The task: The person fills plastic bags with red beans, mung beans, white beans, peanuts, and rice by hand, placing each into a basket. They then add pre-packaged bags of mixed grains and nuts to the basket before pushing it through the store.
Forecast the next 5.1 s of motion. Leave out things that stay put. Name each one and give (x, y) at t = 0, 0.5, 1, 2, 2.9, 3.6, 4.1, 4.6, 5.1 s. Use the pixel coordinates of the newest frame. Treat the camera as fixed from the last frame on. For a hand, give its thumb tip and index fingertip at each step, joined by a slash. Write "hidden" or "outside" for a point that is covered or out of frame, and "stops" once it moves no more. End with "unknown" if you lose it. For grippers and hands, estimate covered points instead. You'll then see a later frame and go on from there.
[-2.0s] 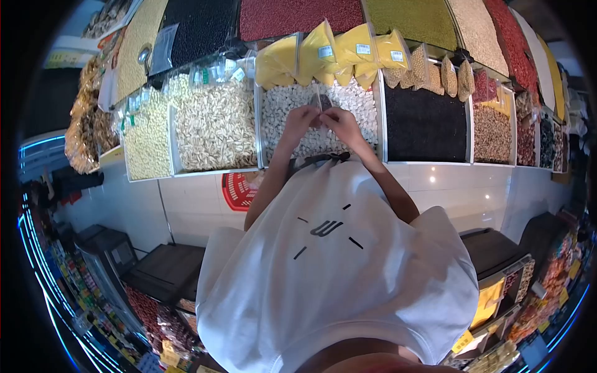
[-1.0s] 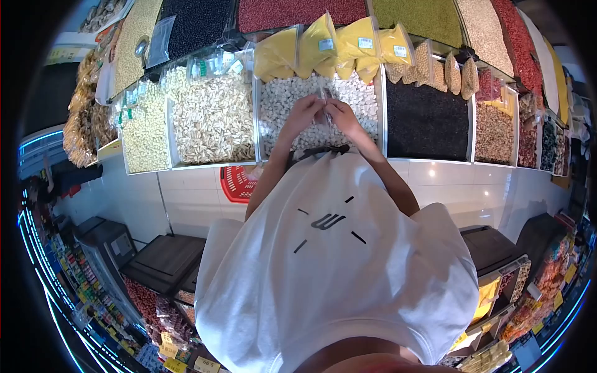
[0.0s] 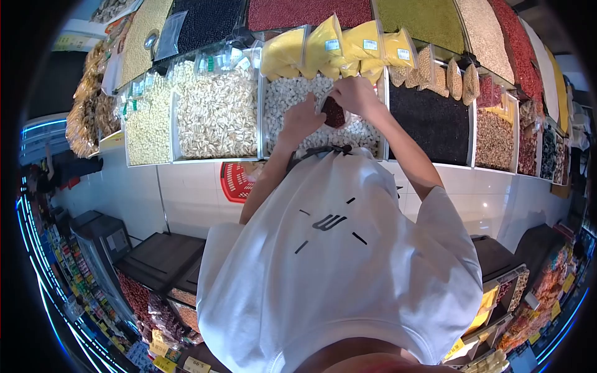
clear zip bag for red beans: (333, 111) (351, 88) (332, 79) outside outside outside outside (305, 56) outside
left hand: (319, 112)/(313, 104) (339, 72)/(350, 66) (312, 40)/(322, 25) outside outside outside outside (263, 46)/(280, 52) (278, 178)/(273, 176)
right hand: (335, 93)/(341, 94) (379, 95)/(375, 78) (333, 119)/(328, 79) outside/(330, 1) outside outside (362, 28)/(361, 30) (331, 43)/(328, 47) outside

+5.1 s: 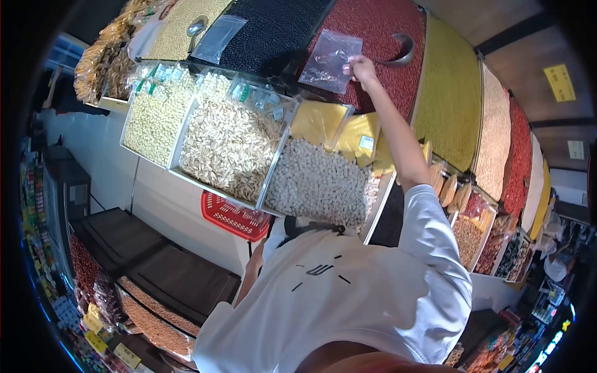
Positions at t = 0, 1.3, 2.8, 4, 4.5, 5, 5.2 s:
red wheeled shopping basket: (237, 214) (254, 236) (357, 263) (348, 265) (318, 258) (315, 245) (314, 246)
left hand: (266, 228)/(261, 224) (304, 270)/(300, 268) (386, 293)/(383, 290) (384, 295)/(381, 292) (347, 285)/(346, 282) (324, 263)/(317, 266) (323, 264)/(316, 265)
right hand: (350, 61)/(348, 60) (299, 274)/(294, 272) (391, 291)/(387, 288) (389, 290)/(384, 287) (362, 275)/(360, 270) (330, 236)/(332, 234) (324, 230)/(326, 227)

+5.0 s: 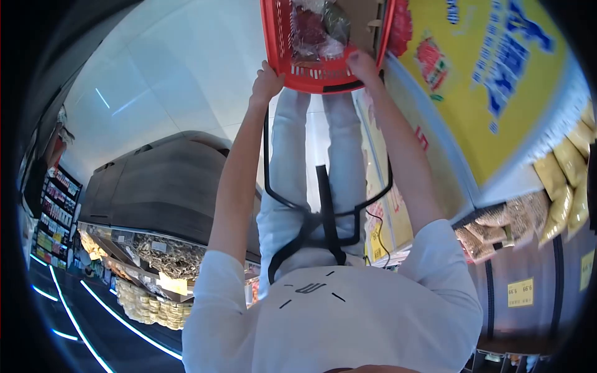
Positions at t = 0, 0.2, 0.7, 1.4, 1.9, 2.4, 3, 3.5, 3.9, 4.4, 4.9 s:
red wheeled shopping basket: (325, 39) (321, 38) (320, 35) (481, 185) (427, 251) (421, 266) (446, 367) (449, 358) (442, 354) (452, 366) (452, 366)
clear zip bag for green mung beans: (336, 21) (335, 28) (333, 28) (390, 231) (435, 296) (433, 291) (471, 248) (468, 255) (468, 255) (466, 256) (455, 234)
left hand: (284, 75)/(266, 65) (280, 73)/(267, 64) (282, 73)/(269, 62) (339, 247)/(341, 235) (352, 241)/(348, 232) (365, 251)/(389, 241) (408, 331)/(418, 315) (404, 313)/(409, 300) (399, 315)/(399, 304) (473, 288)/(479, 286) (458, 265)/(457, 261)
right hand: (346, 58)/(349, 58) (333, 39)/(337, 40) (340, 34)/(342, 35) (391, 275)/(373, 270) (434, 310)/(428, 309) (436, 301)/(432, 301) (473, 261)/(472, 258) (389, 310)/(393, 296) (393, 309)/(393, 303) (425, 297)/(425, 287) (454, 273)/(454, 267)

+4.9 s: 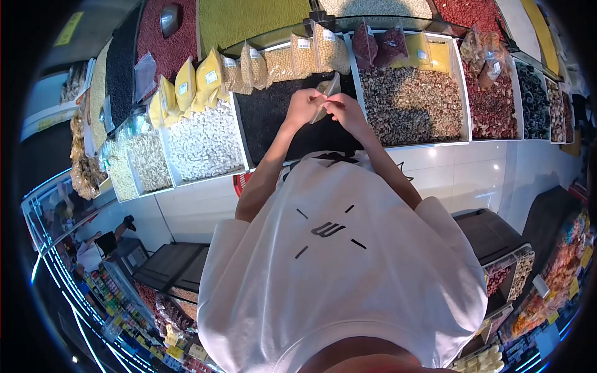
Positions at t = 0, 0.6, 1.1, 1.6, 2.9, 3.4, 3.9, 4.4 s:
clear zip bag for green mung beans: (326, 97) (326, 98) (327, 99) (325, 97) (316, 83) (336, 74) (304, 62) (270, 4)
left hand: (324, 98)/(323, 101) (323, 100)/(325, 103) (325, 102)/(323, 103) (321, 97)/(325, 102) (286, 122)/(284, 68) (339, 122)/(334, 72) (304, 91)/(293, 58) (261, 8)/(264, 4)
right hand: (326, 105)/(327, 103) (330, 102)/(328, 101) (328, 99)/(327, 103) (328, 90)/(327, 97) (327, 69)/(325, 80) (350, 35)/(360, 53) (317, 92)/(311, 31) (269, 19)/(267, 5)

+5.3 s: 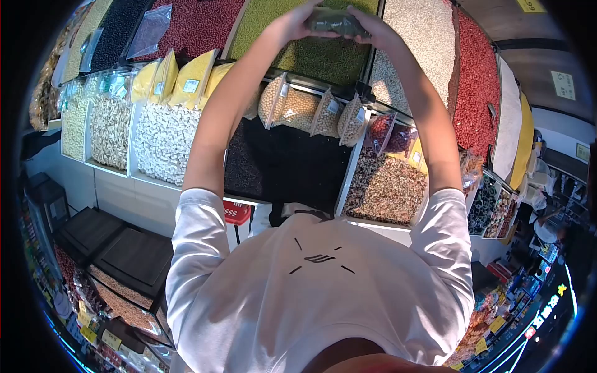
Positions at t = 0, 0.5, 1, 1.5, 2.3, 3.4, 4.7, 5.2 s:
red wheeled shopping basket: (237, 213) (237, 213) (237, 213) (237, 213) (237, 213) (218, 212) (255, 243) (284, 244)
clear zip bag for green mung beans: (334, 22) (328, 12) (337, 27) (348, 45) (281, 86) (269, 31) hidden hidden
left hand: outside/(338, 12) outside unknown
right hand: (349, 9)/(343, 20) outside unknown

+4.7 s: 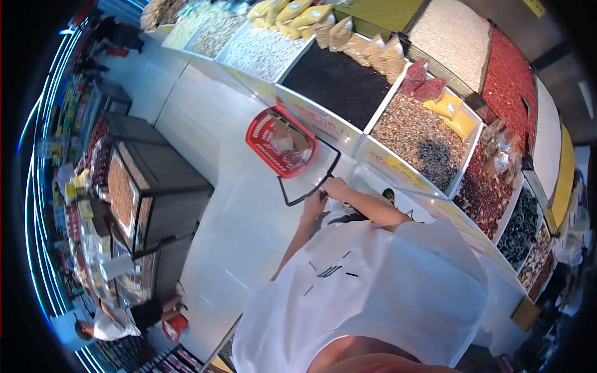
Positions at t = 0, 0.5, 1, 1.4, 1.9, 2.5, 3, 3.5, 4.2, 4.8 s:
red wheeled shopping basket: (282, 142) (306, 156) (330, 167) (325, 160) (311, 154) (310, 161) (310, 161) (310, 161) (322, 141) (351, 157)
clear bag of white beans: (282, 145) (282, 145) (282, 145) (282, 145) (282, 145) (282, 145) (297, 155) (277, 143) (357, 112) (506, 145)
left hand: (327, 198)/(321, 195) (359, 204)/(354, 199) (380, 216)/(373, 211) (379, 218)/(374, 217) (366, 209)/(363, 209) (323, 177)/(323, 179) (326, 167)/(324, 169) (308, 165)/(307, 166) (363, 214)/(361, 210) (366, 194)/(361, 192)
right hand: (329, 194)/(328, 191) (359, 200)/(358, 196) (378, 213)/(373, 207) (379, 210)/(376, 205) (360, 197)/(362, 195) (332, 167)/(333, 167) (337, 171)/(339, 173) (328, 169)/(330, 171) (355, 191)/(366, 199) (449, 148)/(445, 167)

